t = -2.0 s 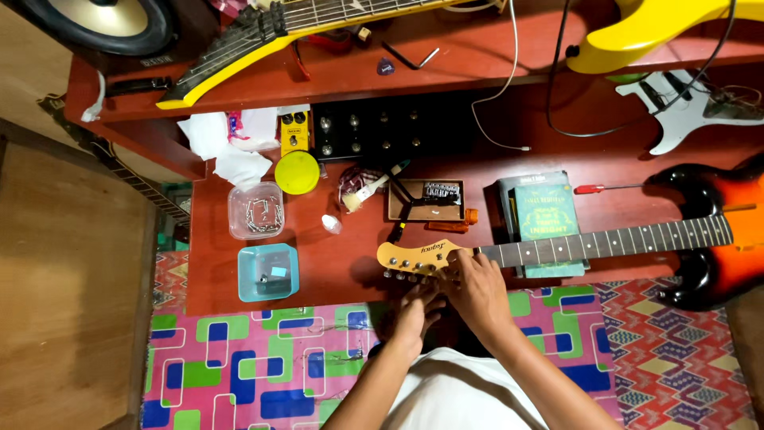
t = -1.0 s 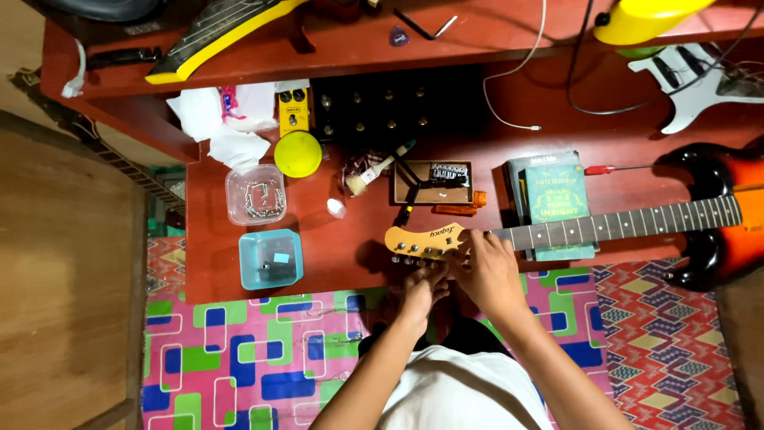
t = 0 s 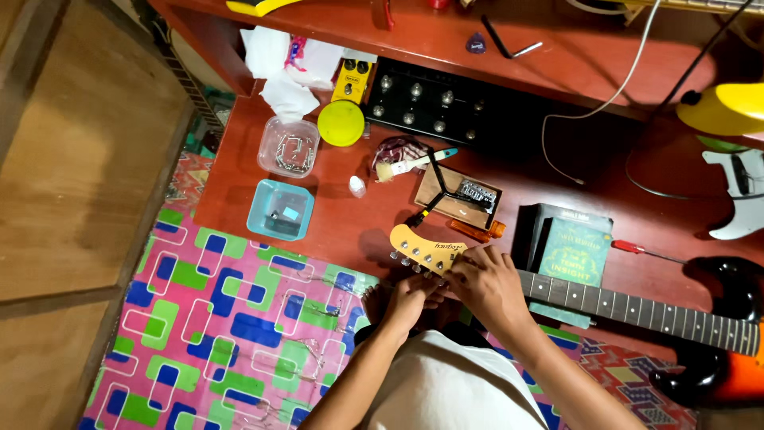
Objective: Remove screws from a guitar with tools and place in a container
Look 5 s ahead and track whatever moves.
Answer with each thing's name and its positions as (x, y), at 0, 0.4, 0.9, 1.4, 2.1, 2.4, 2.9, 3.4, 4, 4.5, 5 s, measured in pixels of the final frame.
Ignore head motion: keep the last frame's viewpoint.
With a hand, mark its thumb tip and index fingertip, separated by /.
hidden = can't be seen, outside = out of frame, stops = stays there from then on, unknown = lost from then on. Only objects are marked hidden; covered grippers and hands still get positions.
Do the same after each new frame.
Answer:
black Y-shaped socket wrench: (444, 192) (444, 192) (444, 192) (444, 192) (444, 192) (444, 192) (444, 192) (444, 192) (444, 192) (445, 189) (464, 193)
small metal tuner nut: hidden hidden hidden (459, 275) (457, 277) (457, 270) (367, 244) (271, 200) (277, 191) hidden hidden
left hand: (440, 279)/(442, 284) (441, 279)/(446, 285) (444, 296)/(437, 298) (443, 285)/(442, 282) (457, 278)/(454, 273) (452, 274)/(451, 266) (365, 242)/(366, 239) (273, 207)/(279, 199) (254, 186)/(259, 181) (302, 229)/(310, 232) (392, 278)/(394, 279)
right hand: (447, 276)/(456, 275) (452, 282)/(456, 274) (455, 281)/(453, 269) (453, 278)/(458, 268) (459, 280)/(461, 272) (456, 278)/(459, 267) (363, 253)/(365, 238) (264, 200)/(263, 192) (282, 209)/(283, 215) (421, 183)/(437, 165) (460, 188)/(462, 179)

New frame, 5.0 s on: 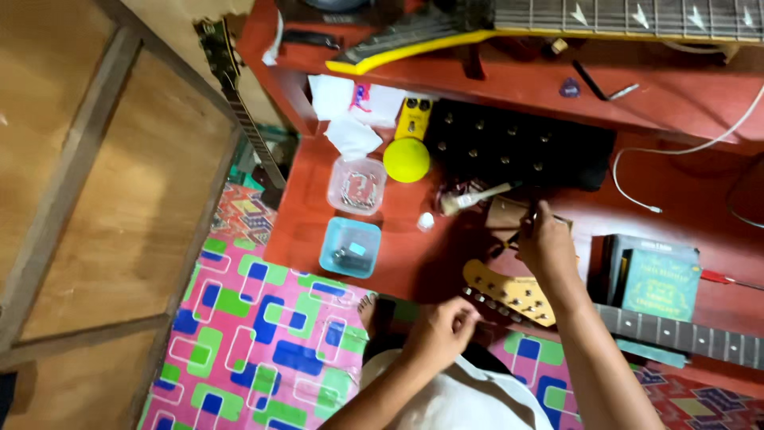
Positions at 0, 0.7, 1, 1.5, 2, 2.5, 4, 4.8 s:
black Y-shaped socket wrench: (529, 225) (551, 316) (542, 321) (537, 307) (525, 304) (544, 307) (532, 315) hidden
left hand: (473, 317)/(475, 318) (492, 306)/(508, 305) (528, 249)/(571, 272) (518, 242)/(519, 283) (501, 259)/(495, 294) (563, 346)/(542, 366) (515, 246)/(525, 230) (549, 262)/(577, 244)
right hand: (532, 222)/(532, 213) (553, 322)/(544, 320) (546, 328)/(536, 328) (539, 316)/(533, 314) (566, 313)/(541, 312) (553, 271)/(537, 276) (532, 340)/(533, 306) (550, 317)/(555, 267)

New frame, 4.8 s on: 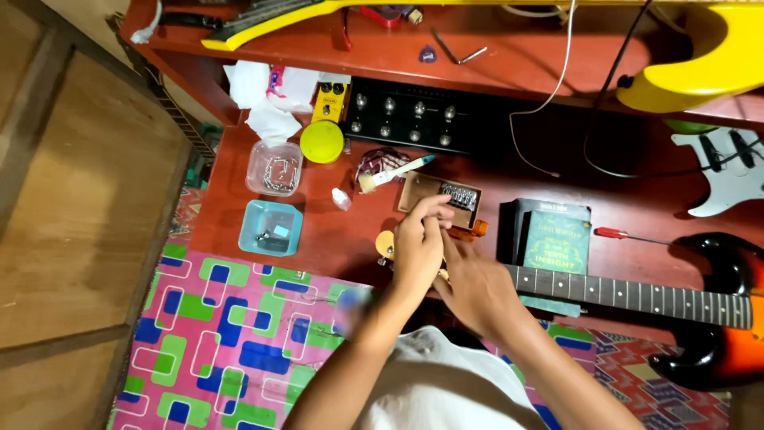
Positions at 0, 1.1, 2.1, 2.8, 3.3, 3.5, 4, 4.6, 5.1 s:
black Y-shaped socket wrench: hidden (425, 266) (427, 201) stops
left hand: (429, 220)/(451, 201) (432, 275)/(432, 271) (423, 229)/(413, 234) (411, 222)/(406, 213) (403, 316)/(404, 319) (406, 305)/(405, 307) (419, 303)/(423, 295) (437, 303)/(440, 303) (422, 290)/(423, 288)
right hand: (435, 272)/(441, 227) (467, 283)/(430, 291) (420, 275)/(434, 261) (423, 277)/(435, 261) (421, 274)/(429, 254) (415, 282)/(427, 252) (414, 270)/(430, 251) (424, 273)/(429, 258) (435, 277)/(433, 266)

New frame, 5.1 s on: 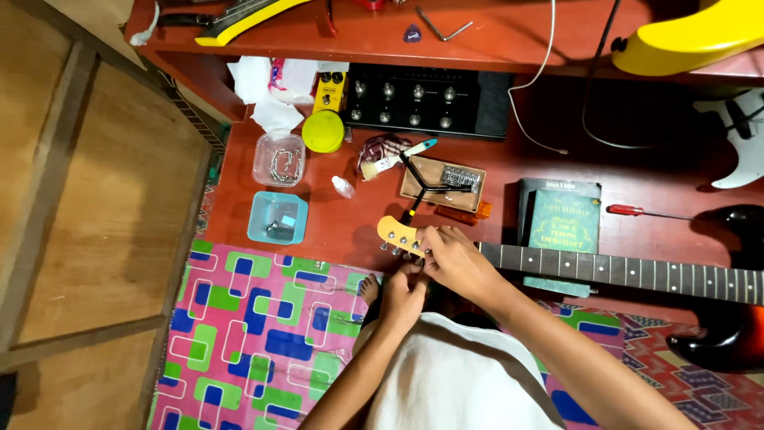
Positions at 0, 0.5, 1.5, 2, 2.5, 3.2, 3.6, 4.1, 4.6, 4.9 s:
black Y-shaped socket wrench: (425, 188) (425, 188) (425, 188) (425, 188) (425, 188) (420, 181) (432, 199) (409, 251) (403, 255) (421, 261)
small metal tuner nut: (426, 253) (422, 253) (251, 238) (276, 215) hidden hidden hidden hidden hidden hidden
left hand: (423, 274)/(424, 272) (426, 256)/(427, 253) (253, 239)/(258, 239) (245, 229)/(241, 222) (225, 225)/(227, 227) (403, 262)/(400, 255) (427, 266)/(427, 265) (371, 249)/(371, 249) (342, 183)/(376, 217) (353, 241)/(382, 275)
right hand: (431, 259)/(427, 248) (425, 256)/(427, 248) (232, 242)/(246, 232) (280, 212)/(279, 215) (368, 196)/(376, 190) (411, 193)/(416, 209) (422, 207)/(422, 204) (401, 256)/(403, 249) (439, 261)/(435, 248) (448, 236)/(427, 258)

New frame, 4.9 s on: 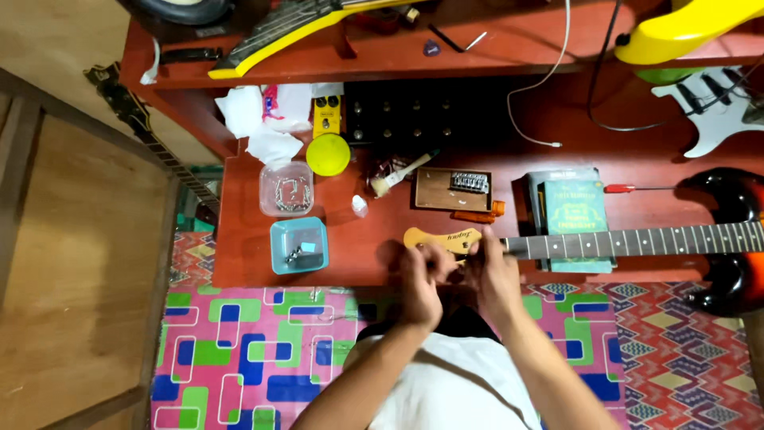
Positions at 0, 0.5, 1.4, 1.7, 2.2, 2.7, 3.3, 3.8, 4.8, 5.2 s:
black Y-shaped socket wrench: (475, 253) hidden hidden (462, 240) (465, 237) (469, 233) (454, 230) hidden hidden (457, 214)
left hand: (409, 245)/(441, 274) (438, 195)/(446, 172) (426, 189)/(428, 155) (420, 211)/(422, 181) (430, 193)/(427, 157) (472, 258)/(448, 220) (415, 204)/(419, 182) (443, 187)/(430, 161) (413, 198)/(421, 164) (448, 270)/(439, 236)
right hand: (487, 227)/(469, 253) (453, 227)/(455, 234) (450, 260)/(448, 235) (488, 247)/(490, 254) (447, 232)/(440, 217) (470, 208)/(466, 218) (478, 236)/(481, 237) (433, 223)/(439, 226) (452, 236)/(463, 238) (454, 210)/(454, 215)

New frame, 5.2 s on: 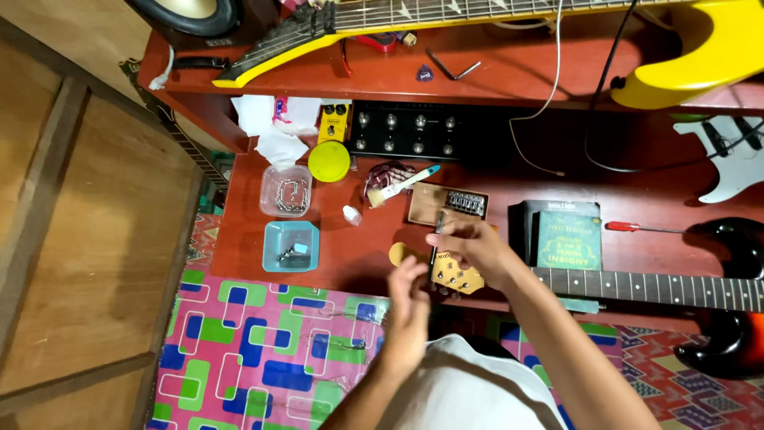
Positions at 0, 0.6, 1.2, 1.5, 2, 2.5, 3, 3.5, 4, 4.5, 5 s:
black Y-shaped socket wrench: (436, 242) (428, 260) (420, 201) (422, 202) (423, 209) stops
left hand: (418, 297)/(414, 262) (429, 276)/(423, 268) (421, 236)/(415, 232) (418, 237)/(415, 236) (417, 239)/(408, 234) (411, 295)/(412, 284) (417, 278)/(419, 282) (417, 280)/(421, 282) (416, 280)/(420, 286) (418, 279)/(424, 283) (408, 286)/(400, 277)
right hand: (433, 238)/(434, 242) (451, 287)/(430, 290) (423, 281)/(427, 277) (425, 278)/(427, 267) (422, 278)/(429, 261) (423, 281)/(422, 270) (421, 276)/(430, 265) (421, 280)/(422, 271) (412, 281)/(419, 273) (422, 278)/(424, 277) (424, 282)/(424, 262)

